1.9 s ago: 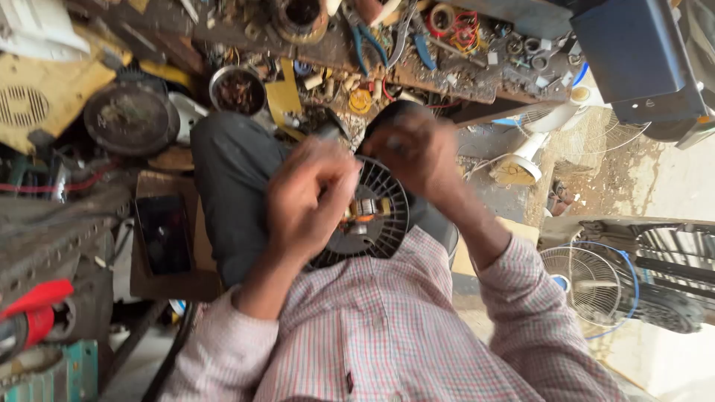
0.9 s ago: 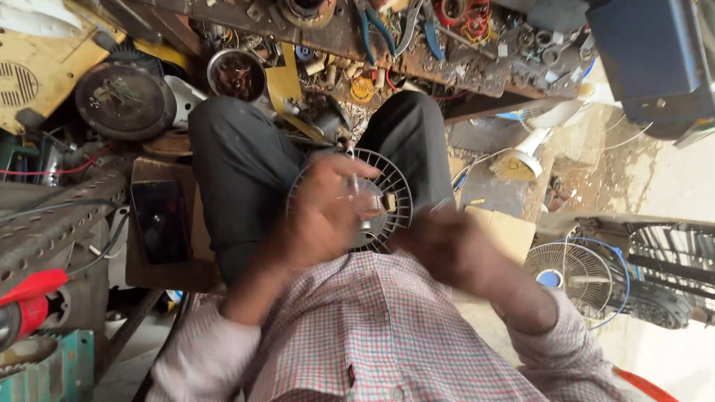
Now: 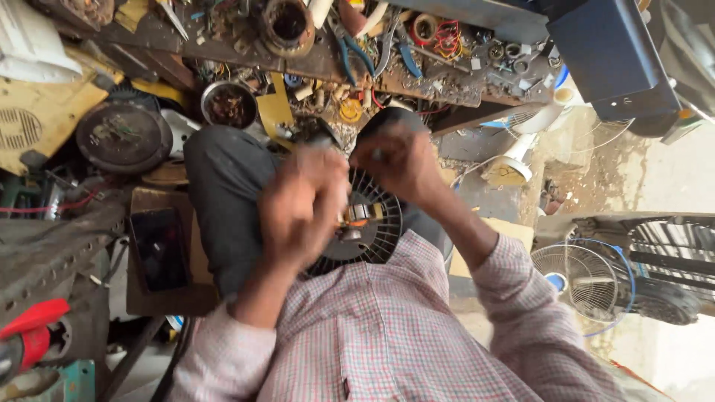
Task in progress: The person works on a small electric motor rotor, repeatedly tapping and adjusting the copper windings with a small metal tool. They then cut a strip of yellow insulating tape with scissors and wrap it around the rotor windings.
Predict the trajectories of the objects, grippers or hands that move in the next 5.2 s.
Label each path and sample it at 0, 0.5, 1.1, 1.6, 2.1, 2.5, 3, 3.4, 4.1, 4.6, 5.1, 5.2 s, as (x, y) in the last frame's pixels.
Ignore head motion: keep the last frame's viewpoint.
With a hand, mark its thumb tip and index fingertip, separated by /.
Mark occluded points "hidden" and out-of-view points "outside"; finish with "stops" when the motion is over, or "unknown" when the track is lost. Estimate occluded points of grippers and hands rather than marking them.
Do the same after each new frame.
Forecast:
motor rotor with copper windings: (353, 216) (361, 213) (345, 211) (355, 215) (343, 217) (348, 218) (332, 221) (360, 216) (353, 216) (354, 216) (345, 213) (357, 213)
left hand: (332, 178)/(332, 168) (347, 239)/(350, 224) (352, 243)/(358, 226) (355, 205)/(349, 182) (348, 199)/(350, 194) (354, 242)/(358, 230) (354, 195)/(350, 191) (350, 218)/(350, 201) (347, 226)/(362, 224) (345, 181)/(337, 189) (353, 236)/(356, 214) (337, 222)/(342, 213)
right hand: (370, 159)/(369, 155) (379, 192)/(378, 189) (384, 198)/(384, 192) (380, 250)/(389, 248) (361, 235)/(366, 238) (390, 211)/(385, 208) (357, 217)/(365, 220) (403, 191)/(401, 183) (405, 273)/(398, 257) (361, 164)/(361, 157) (381, 191)/(383, 187) (365, 169)/(366, 164)

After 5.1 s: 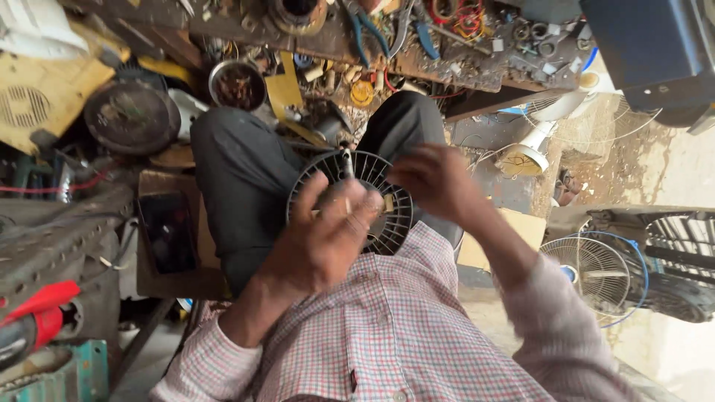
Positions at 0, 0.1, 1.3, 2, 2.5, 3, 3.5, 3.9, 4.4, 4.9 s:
motor rotor with copper windings: (355, 203) (368, 204) (353, 205) (362, 204) (341, 210) (363, 207) (364, 205) (352, 207) (374, 207) (355, 203)
left hand: (363, 227)/(367, 204) (347, 212)/(353, 203) (363, 226)/(366, 210) (358, 226)/(368, 220) (354, 176)/(363, 169) (356, 204)/(364, 200) (357, 208)/(355, 199) (365, 169)/(343, 165) (351, 205)/(353, 198) (363, 230)/(361, 220)
right hand: (393, 180)/(395, 176) (377, 157)/(378, 151) (403, 191)/(401, 186) (418, 226)/(416, 217) (361, 192)/(358, 186) (414, 258)/(396, 244) (390, 151)/(393, 143) (365, 164)/(374, 163) (374, 151)/(374, 143) (403, 197)/(399, 190)

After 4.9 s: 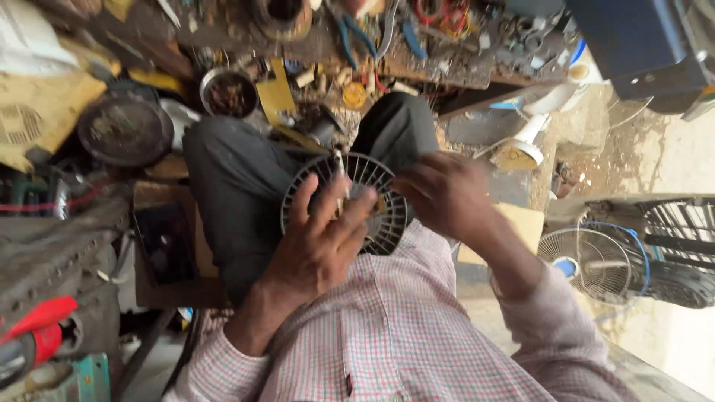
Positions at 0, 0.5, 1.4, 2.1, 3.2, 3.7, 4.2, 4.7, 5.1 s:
motor rotor with copper windings: (349, 205) (350, 210) (351, 206) (349, 210) (362, 207) (346, 203) (338, 195) (356, 209) (361, 209)
left hand: (358, 232)/(355, 222) (352, 176)/(358, 171) (351, 234)/(359, 218) (350, 180)/(344, 174) (340, 197)/(335, 199) (338, 234)/(341, 221) (340, 222)/(327, 216) (352, 235)/(363, 227) (345, 198)/(341, 192)
right hand: (396, 198)/(392, 191) (393, 260)/(386, 252) (399, 209)/(398, 200) (364, 193)/(375, 184) (357, 157)/(361, 149) (386, 237)/(379, 229) (363, 172)/(358, 168) (419, 226)/(416, 226) (365, 146)/(365, 141)

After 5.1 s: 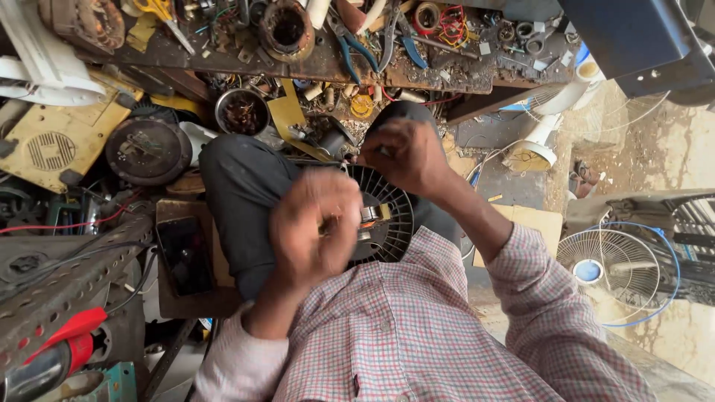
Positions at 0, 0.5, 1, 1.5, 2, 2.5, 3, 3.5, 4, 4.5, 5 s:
motor rotor with copper windings: (366, 217) (356, 213) (355, 217) (349, 218) (367, 215) (370, 214) (365, 217) (355, 218) (353, 215) (361, 215) (367, 214)
left hand: (350, 207)/(346, 201) (365, 240)/(361, 231) (357, 187)/(360, 183) (369, 193)/(361, 184) (354, 178)/(350, 181) (361, 239)/(362, 230) (362, 232)/(367, 228) (360, 192)/(359, 185) (368, 183)/(345, 175) (344, 177)/(345, 174) (363, 238)/(363, 227)
right hand: (370, 156)/(370, 151) (403, 206)/(396, 200) (396, 270)/(384, 263) (384, 203)/(378, 197) (375, 159)/(377, 155) (379, 177)/(380, 173) (402, 226)/(404, 225) (379, 266)/(378, 256) (374, 184)/(371, 178) (373, 161)/(372, 155) (383, 187)/(382, 184)

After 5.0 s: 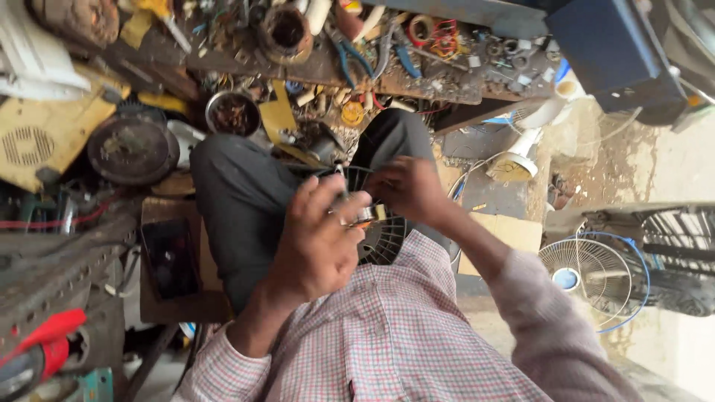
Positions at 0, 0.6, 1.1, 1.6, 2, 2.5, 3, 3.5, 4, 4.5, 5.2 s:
motor rotor with copper windings: (362, 216) (354, 215) (356, 218) (353, 220) (351, 216) (348, 215) (349, 219) (349, 218) (355, 218) (347, 219) (345, 221)
left hand: (357, 240)/(357, 229) (357, 242)/(361, 220) (351, 214)/(351, 204) (359, 246)/(360, 238) (348, 221)/(342, 213) (360, 240)/(361, 226) (345, 188)/(346, 181) (368, 180)/(353, 179) (360, 241)/(363, 229) (359, 189)/(343, 181) (357, 188)/(355, 180)
right hand: (376, 191)/(375, 188) (384, 194)/(381, 189) (421, 184)/(435, 184) (458, 209)/(463, 199) (366, 149)/(375, 143) (405, 204)/(407, 198) (379, 283)/(379, 273) (368, 142)/(370, 137) (404, 235)/(401, 226) (368, 187)/(355, 181) (353, 187)/(371, 192)

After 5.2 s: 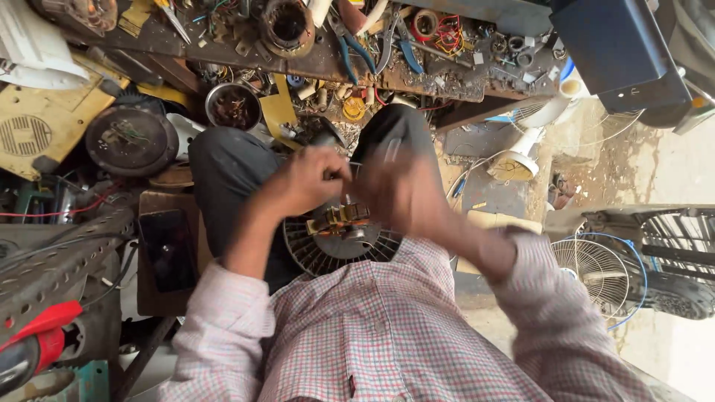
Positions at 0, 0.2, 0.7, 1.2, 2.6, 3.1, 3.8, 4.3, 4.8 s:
motor rotor with copper windings: (344, 218) (353, 216) (352, 215) (334, 222) (349, 215) (318, 223) (334, 213) (357, 212) (359, 222)
left hand: (357, 184)/(354, 176) (348, 213)/(347, 200) (355, 239)/(356, 229) (364, 195)/(357, 189) (326, 217)/(327, 203) (309, 197)/(305, 173) (332, 193)/(328, 181) (317, 198)/(313, 164) (320, 213)/(318, 184)
right hand: (353, 183)/(371, 188) (388, 256)/(387, 247) (382, 201)/(380, 197) (356, 215)/(364, 213) (362, 161)/(371, 153) (363, 168)/(338, 177) (351, 163)/(335, 182) (393, 166)/(368, 187) (423, 166)/(374, 186)

